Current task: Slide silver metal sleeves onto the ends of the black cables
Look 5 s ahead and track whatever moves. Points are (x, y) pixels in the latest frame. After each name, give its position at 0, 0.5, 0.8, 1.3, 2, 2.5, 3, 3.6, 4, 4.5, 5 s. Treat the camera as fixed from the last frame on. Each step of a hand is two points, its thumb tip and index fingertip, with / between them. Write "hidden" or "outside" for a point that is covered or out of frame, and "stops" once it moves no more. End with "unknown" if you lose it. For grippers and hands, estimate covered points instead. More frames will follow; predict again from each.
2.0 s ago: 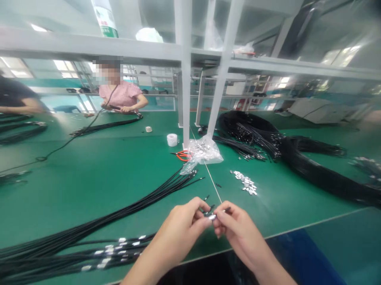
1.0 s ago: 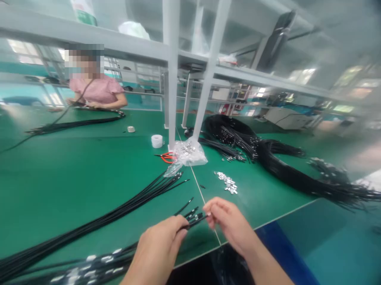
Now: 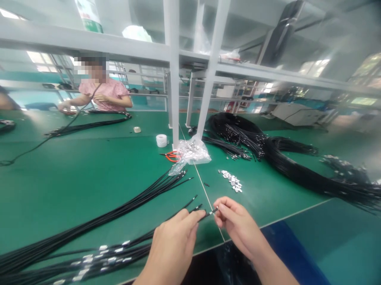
silver metal sleeve: (217, 208) (207, 220) (204, 223) (120, 253) hidden hidden hidden hidden hidden hidden hidden
silver metal sleeve: hidden hidden hidden hidden hidden hidden hidden (218, 212) (215, 218) (198, 222) hidden
black cable: (77, 263) (72, 267) outside outside hidden hidden hidden hidden hidden hidden hidden
black cable: hidden hidden hidden hidden (83, 224) (97, 240) (88, 245) (77, 252) (86, 251) (53, 266) hidden
left hand: (194, 222)/(207, 215) (196, 225)/(202, 222) (204, 230)/(205, 226) (123, 254)/(123, 259) (147, 198)/(146, 194) (190, 217)/(196, 214) unknown
right hand: (220, 204)/(216, 207) (206, 217)/(205, 221) (206, 219)/(207, 223) (207, 217)/(209, 223) (225, 175)/(227, 176) (224, 175)/(226, 175) (225, 189)/(223, 190) (221, 210)/(217, 210) (215, 217)/(212, 220) (201, 221)/(202, 221) (202, 214)/(202, 218)

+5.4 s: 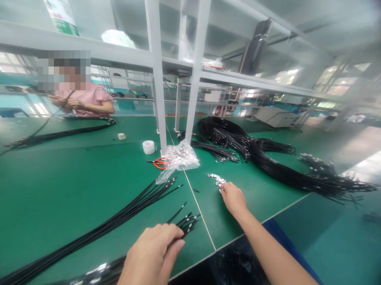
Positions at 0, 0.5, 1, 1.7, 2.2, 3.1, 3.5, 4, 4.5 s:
silver metal sleeve: hidden (207, 210) (201, 226) (184, 236) hidden hidden hidden hidden hidden
silver metal sleeve: hidden hidden hidden hidden hidden hidden hidden (218, 197) (207, 223)
black cable: (83, 277) outside outside outside outside hidden hidden hidden hidden
black cable: hidden hidden hidden hidden hidden (106, 215) (103, 222) outside outside
left hand: (181, 241)/(183, 243) (178, 241)/(193, 231) (178, 243)/(194, 238) (182, 241)/(188, 236) (162, 256)/(160, 260) (101, 218)/(100, 220) (127, 210)/(124, 205) (178, 232)/(186, 224) (187, 237)/(200, 229)
right hand: (224, 190)/(221, 191) (210, 205)/(209, 206) (202, 225)/(200, 226) (189, 231)/(188, 235) (196, 222)/(199, 236) (233, 192)/(232, 194) (227, 193)/(225, 194) (219, 198)/(217, 198) (210, 221)/(211, 222)

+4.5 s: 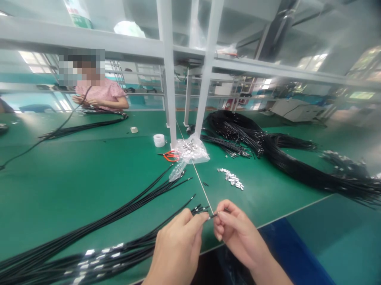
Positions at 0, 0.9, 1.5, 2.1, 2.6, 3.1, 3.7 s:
silver metal sleeve: (216, 214) (200, 223) hidden hidden hidden hidden hidden
silver metal sleeve: hidden hidden hidden hidden (216, 212) (214, 218) (200, 228)
black cable: (68, 261) (50, 269) (55, 274) hidden hidden hidden hidden
black cable: hidden hidden hidden (113, 247) (62, 269) (53, 274) (40, 281)
left hand: (197, 225)/(209, 219) (194, 229)/(202, 219) (172, 237)/(177, 225) (195, 227)/(198, 227) (194, 229)/(206, 224) (191, 231)/(204, 225) (193, 231)/(200, 223)
right hand: (219, 212)/(221, 213) (205, 217)/(204, 220) (200, 216)/(203, 227) (240, 184)/(241, 186) (219, 210)/(216, 213) (216, 214)/(214, 219) (203, 220)/(203, 227)

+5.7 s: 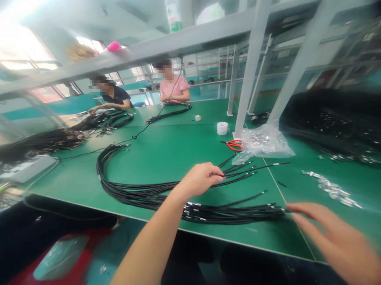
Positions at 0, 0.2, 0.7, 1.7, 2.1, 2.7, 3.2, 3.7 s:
black cable: (143, 186) (143, 186) (153, 192) hidden hidden hidden hidden hidden
black cable: hidden hidden hidden (137, 187) (136, 182) (204, 190) (201, 191) (186, 190)
left hand: (223, 177)/(226, 179) (218, 163)/(220, 166) (248, 197)/(250, 197) (220, 171)/(216, 167) (197, 161)/(197, 161) (251, 196)/(252, 190) (260, 201)/(264, 199) (276, 208)/(285, 210)

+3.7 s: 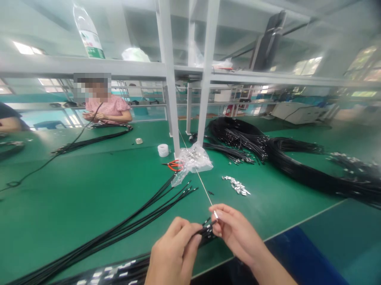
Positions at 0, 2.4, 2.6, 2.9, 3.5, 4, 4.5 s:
silver metal sleeve: hidden hidden hidden (217, 220) (216, 225) (200, 236) hidden
black cable: hidden hidden (122, 261) (81, 279) (82, 278) outside outside
right hand: (216, 212)/(213, 211) (240, 189)/(237, 192) (230, 199)/(229, 203) (218, 220)/(216, 222) (215, 224)/(216, 227) (204, 227)/(205, 230) (206, 225)/(210, 230)

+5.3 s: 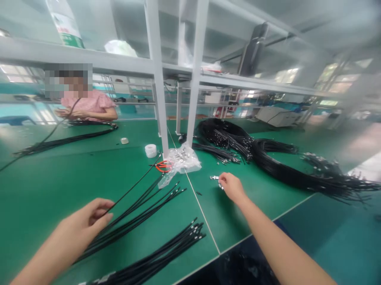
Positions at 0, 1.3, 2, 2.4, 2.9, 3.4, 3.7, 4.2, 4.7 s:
silver metal sleeve: hidden (209, 222) (195, 240) (195, 239) hidden hidden hidden hidden hidden
silver metal sleeve: hidden hidden hidden hidden hidden (213, 177) (205, 209) (204, 226) (190, 237)
black cable: (98, 220) outside outside outside hidden hidden hidden hidden hidden
black cable: hidden hidden hidden hidden (90, 282) outside outside outside outside
left hand: (111, 215)/(112, 209) (182, 246)/(198, 234) (185, 248)/(193, 227) (187, 245)/(189, 249) (187, 239)/(190, 248) unknown
right hand: (219, 179)/(220, 181) (210, 223)/(208, 221) (194, 241)/(196, 238) (196, 228)/(199, 235) (209, 189)/(206, 190) (212, 174)/(213, 176) (206, 206)/(206, 207) (206, 226)/(205, 226) (194, 233)/(195, 236)

